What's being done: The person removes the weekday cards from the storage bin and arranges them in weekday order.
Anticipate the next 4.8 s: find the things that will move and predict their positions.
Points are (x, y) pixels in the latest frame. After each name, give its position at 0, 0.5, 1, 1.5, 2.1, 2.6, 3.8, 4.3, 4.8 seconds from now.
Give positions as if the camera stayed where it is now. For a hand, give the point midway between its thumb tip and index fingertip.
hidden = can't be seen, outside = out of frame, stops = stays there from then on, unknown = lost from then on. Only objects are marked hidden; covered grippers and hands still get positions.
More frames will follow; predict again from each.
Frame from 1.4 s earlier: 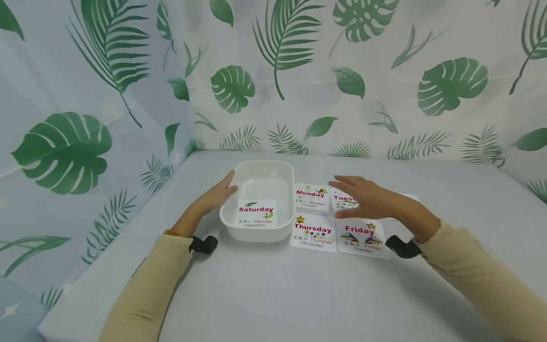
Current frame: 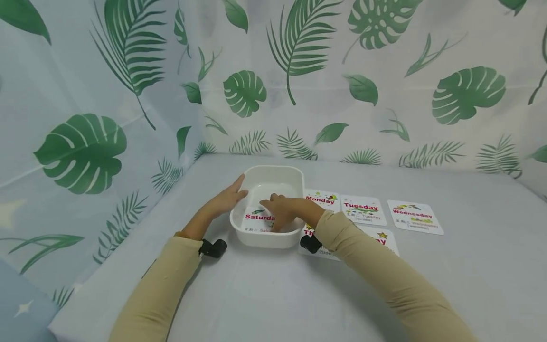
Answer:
Saturday flashcard: (262, 220) (260, 216) (261, 218) (263, 215) (294, 196) (366, 219) (426, 254) stops
right hand: (273, 217) (270, 212) (271, 216) (272, 213) (304, 197) (376, 220) (440, 254) (429, 254) unknown

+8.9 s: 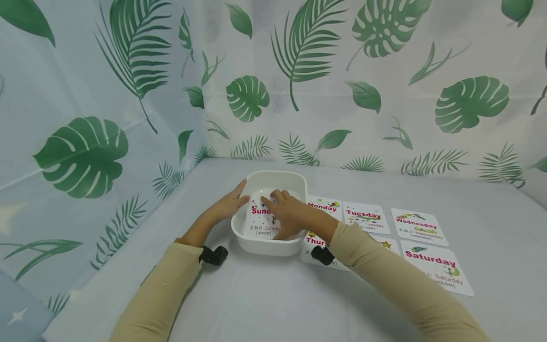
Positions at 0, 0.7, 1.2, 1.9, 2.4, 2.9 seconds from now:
Sunday flashcard: (265, 217) (330, 223) (402, 302) (395, 318) stops
right hand: (276, 219) (340, 232) (408, 311) (402, 332) (399, 334) (399, 337)

